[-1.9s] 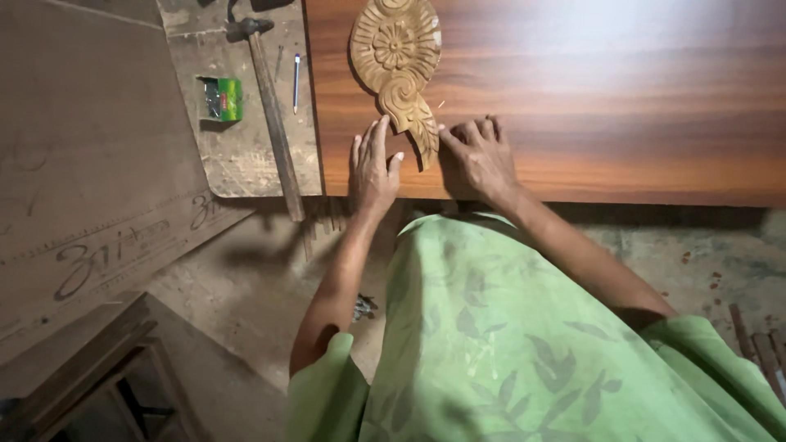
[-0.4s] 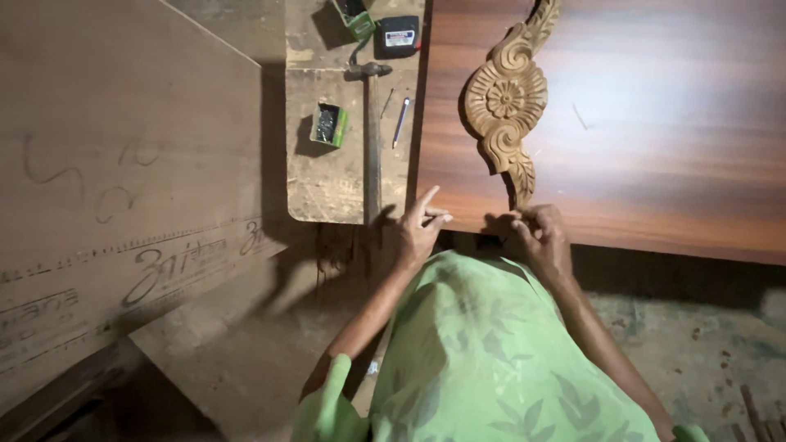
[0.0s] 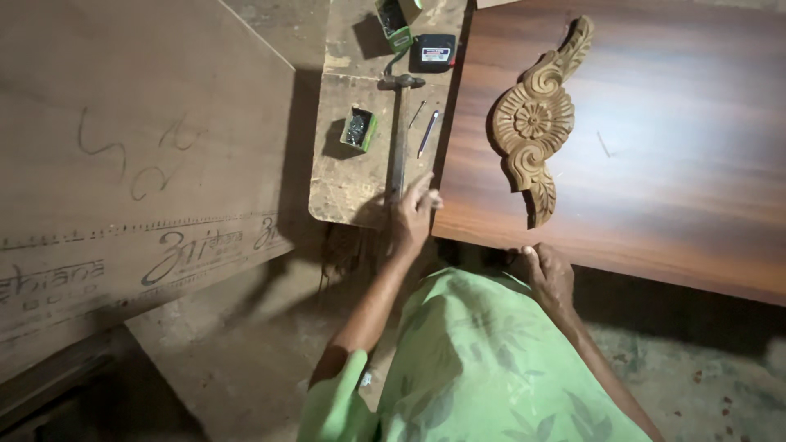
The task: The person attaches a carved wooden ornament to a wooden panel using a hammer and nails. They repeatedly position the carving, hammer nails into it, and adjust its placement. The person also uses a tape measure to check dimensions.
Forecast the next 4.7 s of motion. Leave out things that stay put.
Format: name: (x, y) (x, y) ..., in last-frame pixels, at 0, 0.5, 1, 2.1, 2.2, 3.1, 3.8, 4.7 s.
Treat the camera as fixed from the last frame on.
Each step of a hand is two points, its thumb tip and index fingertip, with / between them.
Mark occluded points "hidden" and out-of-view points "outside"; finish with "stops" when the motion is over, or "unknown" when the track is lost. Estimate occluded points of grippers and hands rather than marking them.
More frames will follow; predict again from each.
black tape measure: (435, 53) (435, 53) (435, 53) (437, 47) (436, 51) (452, 160) (418, 149) (421, 108)
left hand: (432, 195)/(431, 174) (420, 125)/(426, 104) (432, 143)/(435, 136) (442, 74)/(448, 41) (427, 72)/(448, 31) (472, 168)/(464, 117) (431, 157)/(438, 149) (433, 118)/(435, 112)
right hand: (525, 249)/(533, 261) (519, 256)/(521, 248) (552, 244)/(555, 248) (560, 229)/(558, 225) (565, 223)/(563, 219) (470, 152)/(472, 139) (501, 144)/(513, 133) (531, 160)/(556, 141)

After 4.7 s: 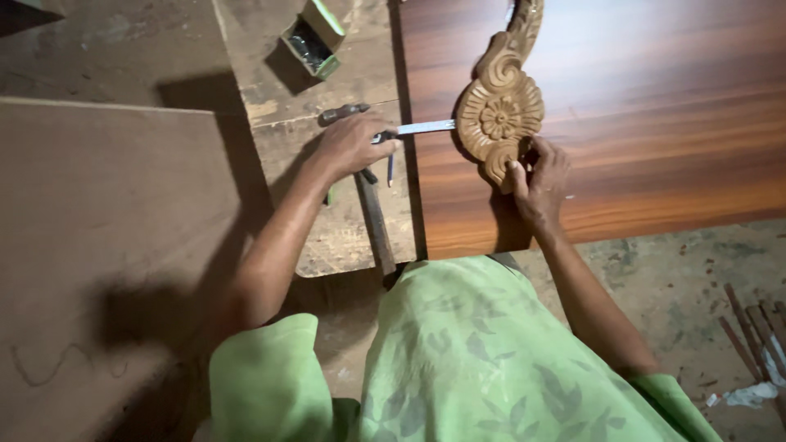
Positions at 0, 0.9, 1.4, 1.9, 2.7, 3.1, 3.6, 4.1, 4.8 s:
black tape measure: (378, 136) (379, 145) (370, 133) (350, 181) (456, 258) (480, 297) (486, 279) (568, 300) (766, 304)
blue and white pen: (391, 166) (391, 166) (391, 166) (391, 140) (564, 277) (570, 292) (581, 280) (660, 309) outside
left hand: (396, 147)/(394, 133) (399, 157)/(394, 132) (387, 141)/(386, 126) (352, 184)/(356, 162) (462, 259)/(467, 247) (496, 303)/(499, 292) (501, 287)/(506, 278) (569, 302)/(569, 292) (763, 310)/(747, 297)
right hand: (513, 163)/(534, 137) (514, 163)/(533, 138) (494, 168)/(504, 143) (392, 156)/(381, 130) (553, 289)/(556, 274) (547, 288)/(552, 280) (555, 275)/(557, 265) (632, 302)/(633, 292) outside

